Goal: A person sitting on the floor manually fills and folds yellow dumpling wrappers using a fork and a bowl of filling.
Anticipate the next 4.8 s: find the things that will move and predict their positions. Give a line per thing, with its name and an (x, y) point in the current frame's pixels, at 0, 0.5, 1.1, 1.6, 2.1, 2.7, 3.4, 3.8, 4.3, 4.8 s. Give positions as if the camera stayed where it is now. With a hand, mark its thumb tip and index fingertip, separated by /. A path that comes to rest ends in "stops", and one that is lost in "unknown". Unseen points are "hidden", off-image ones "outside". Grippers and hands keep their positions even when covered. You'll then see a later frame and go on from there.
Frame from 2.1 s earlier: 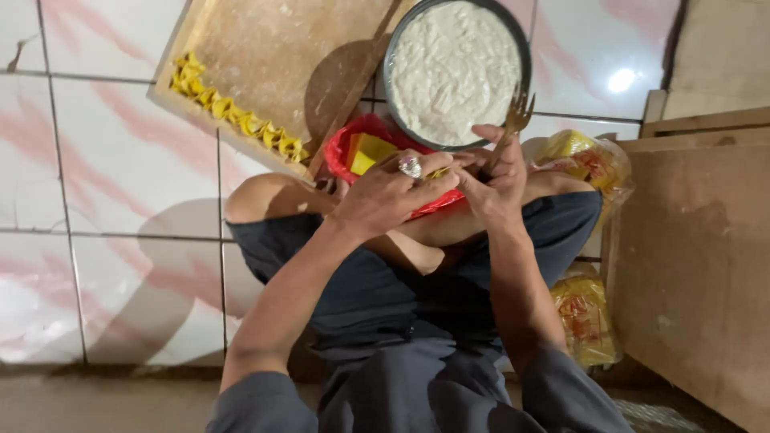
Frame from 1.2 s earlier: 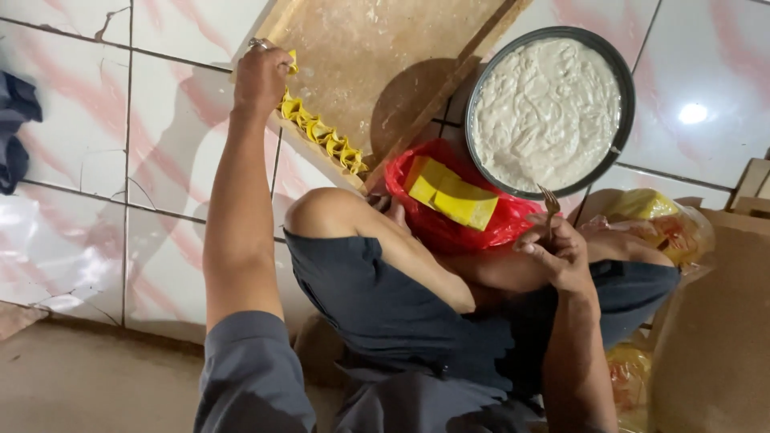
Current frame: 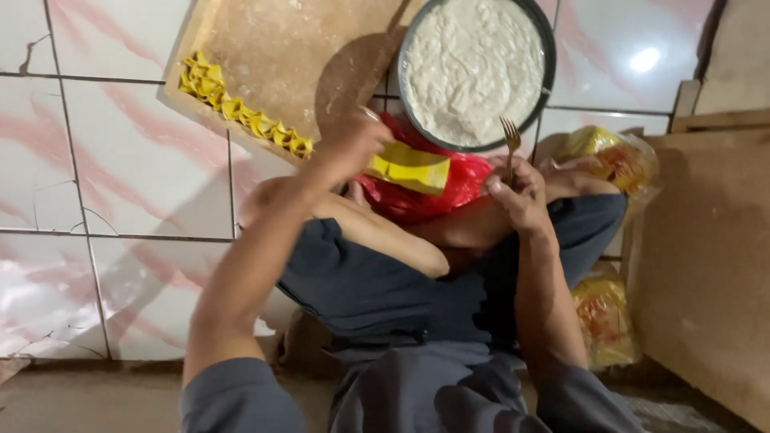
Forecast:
gold metal fork: (511, 149) (508, 148) (477, 53) (469, 123) (456, 125) (451, 131) (456, 127) (472, 133) (447, 115) (468, 124)
yellow dumpling wrapper: hidden (432, 169) (391, 149) (384, 142) (383, 143) (379, 142) (443, 111) (414, 97) (379, 109) (396, 111)
left hand: (376, 147)/(392, 139) (419, 179)/(417, 185) (389, 136)/(381, 126) (372, 123)/(372, 129) (370, 123)/(372, 129) (364, 119)/(366, 126) (411, 91)/(427, 91) (377, 77)/(391, 74) (349, 88)/(362, 90) (372, 92)/(378, 92)
right hand: (492, 182)/(493, 160) (493, 185)/(490, 159) (479, 93)/(469, 65) (498, 154)/(476, 139) (482, 156)/(459, 137) (483, 147)/(467, 136) (468, 166)/(474, 144) (489, 172)/(488, 164) (480, 139)/(461, 131) (493, 155)/(482, 135)

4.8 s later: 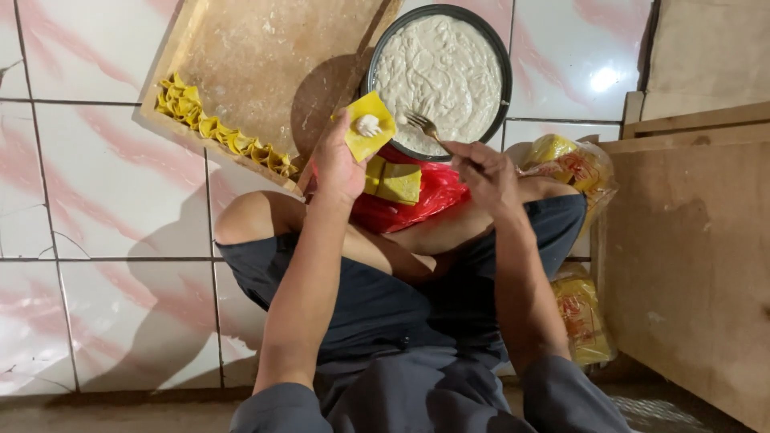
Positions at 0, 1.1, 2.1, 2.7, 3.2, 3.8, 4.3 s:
gold metal fork: (434, 136) (492, 137) (526, 154) (517, 145) (488, 131) (466, 157) (450, 164)
yellow dumpling wrapper: (367, 126) (427, 155) (451, 180) (447, 180) (434, 180) (233, 84) (213, 91)
left hand: (344, 108)/(350, 109) (411, 141)/(429, 138) (449, 183)/(452, 181) (446, 179)/(448, 177) (425, 183)/(460, 173) (220, 91)/(235, 90) (212, 91)/(213, 86)
right hand: (459, 165)/(447, 146) (446, 156)/(457, 141) (455, 183)/(475, 160) (449, 184)/(479, 147) (435, 180)/(465, 139) (451, 195)/(454, 167) (445, 201)/(441, 177)

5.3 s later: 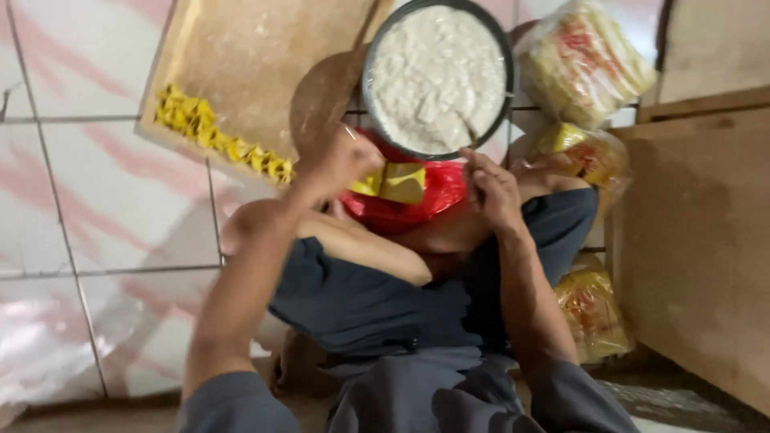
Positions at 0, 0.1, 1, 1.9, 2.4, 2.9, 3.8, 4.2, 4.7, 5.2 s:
gold metal fork: (467, 138) (464, 141) (439, 165) outside hidden hidden (518, 116) (529, 125) (518, 117) (514, 115)
clear plastic pack of pale wrappers with red print: (585, 65) (585, 65) (585, 65) (606, 55) (615, 53) (735, 47) (749, 42) stops
left hand: (378, 159)/(382, 154) (420, 179)/(423, 168) (449, 173)/(443, 184) (575, 21)/(550, 22) (615, 12)/(560, 22) unknown
right hand: (476, 173)/(462, 153) (465, 180)/(461, 157) (442, 197)/(437, 190) (625, 88)/(624, 106) (614, 78)/(601, 93) (728, 62)/(721, 43) (502, 155)/(497, 148) (521, 154)/(511, 140) (512, 147)/(506, 131) (510, 146)/(503, 132)

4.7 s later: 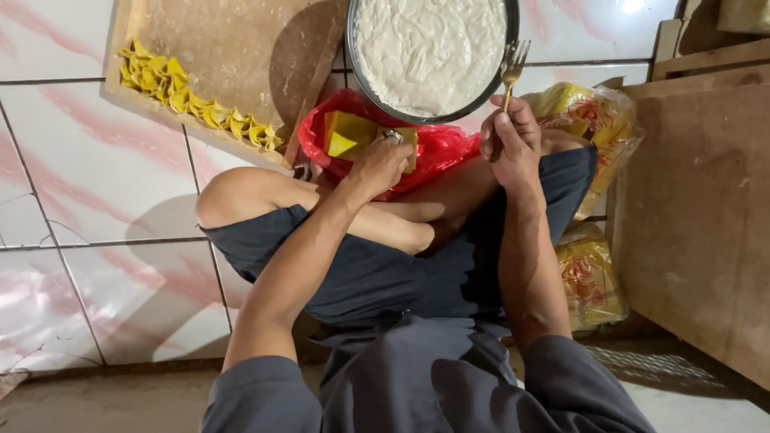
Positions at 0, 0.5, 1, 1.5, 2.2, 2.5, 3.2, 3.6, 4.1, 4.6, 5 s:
gold metal fork: (509, 83) (505, 80) (473, 87) (397, 83) (411, 101) (414, 98) (414, 82) (459, 75) (485, 71) (515, 66) (504, 84)
yellow dumpling wrapper: (405, 147) (404, 145) (339, 108) (342, 102) (330, 99) (334, 96) (392, 63) (372, 62) (399, 97) (426, 101) (435, 112)
left hand: (409, 166)/(406, 159) (403, 149)/(402, 150) (322, 87)/(327, 87) (333, 83)/(336, 83) (320, 79)/(325, 74) (317, 74)/(327, 69) (356, 48)/(370, 43) (344, 46)/(356, 49) (387, 72)/(391, 79) (418, 130)/(414, 85) (429, 117)/(426, 114)
right hand: (502, 115)/(496, 98) (499, 115)/(492, 99) (486, 124)/(475, 99) (429, 111)/(405, 91) (430, 123)/(419, 115) (440, 119)/(426, 106) (435, 117)/(429, 98) (468, 118)/(463, 103) (421, 107)/(428, 98) (454, 102)/(468, 92) (448, 115)/(456, 103)

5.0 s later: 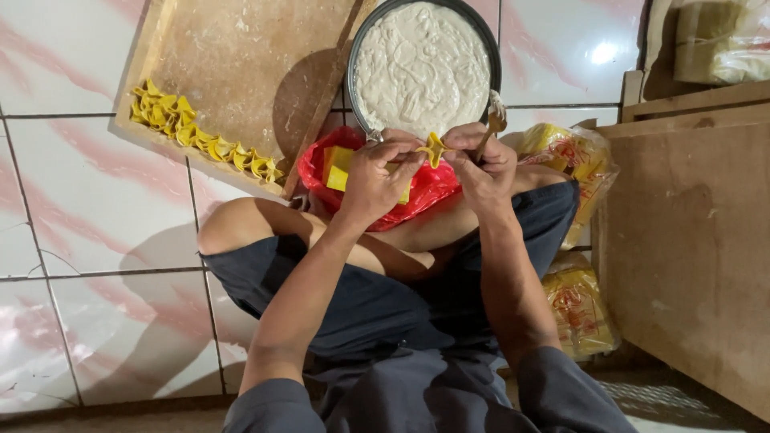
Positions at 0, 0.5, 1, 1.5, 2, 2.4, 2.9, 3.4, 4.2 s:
gold metal fork: (493, 125) (507, 120) (479, 111) (456, 104) (476, 115) (484, 139) (485, 134) (489, 126) (476, 134)
yellow dumpling wrapper: (433, 149) (430, 156) (420, 154) (413, 159) (339, 120) (201, 96) (194, 106) hidden hidden
left hand: (427, 154)/(425, 151) (430, 154)/(432, 155) (417, 159)/(419, 156) (404, 160)/(421, 140) (322, 112)/(321, 120) (196, 94)/(202, 93) (198, 117)/(199, 104) (212, 113)/(209, 95) (357, 174)/(357, 179)
right hand: (444, 152)/(451, 141) (435, 158)/(462, 126) (423, 158)/(450, 111) (413, 157)/(440, 107) (437, 165)/(455, 116) (467, 182)/(467, 145) (469, 175)/(469, 141) (472, 172)/(471, 139) (463, 175)/(461, 141)

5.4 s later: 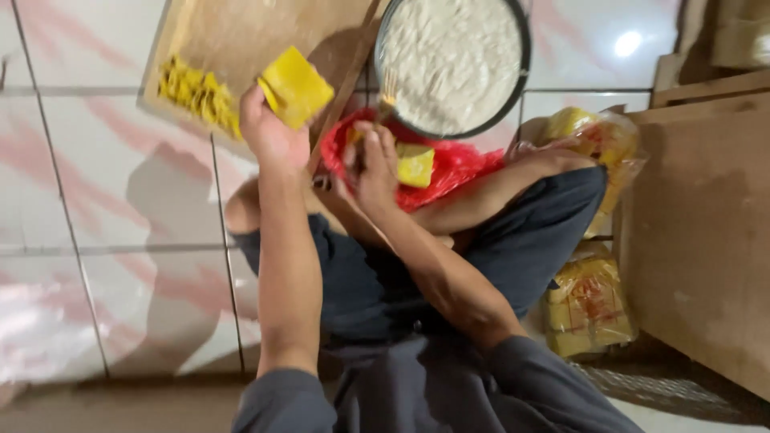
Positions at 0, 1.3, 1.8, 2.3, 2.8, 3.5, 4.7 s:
gold metal fork: (384, 108) (418, 105) (433, 112) (414, 115) (413, 121) (409, 118) (536, 140)
yellow dumpling wrapper: (296, 87) (341, 92) (353, 95) (391, 94) (394, 94) (394, 102) (450, 145)
left hand: (259, 82)/(280, 74) (320, 76)/(323, 76) (337, 73)/(342, 83) (360, 71)/(374, 74) (364, 79)/(372, 78) (357, 84)/(370, 84) (441, 169)/(433, 140)
right hand: (372, 134)/(362, 130) (454, 144)/(433, 114) (462, 137)/(446, 121) (431, 148)/(429, 128) (443, 152)/(435, 134) (430, 151)/(425, 135) (471, 149)/(482, 133)

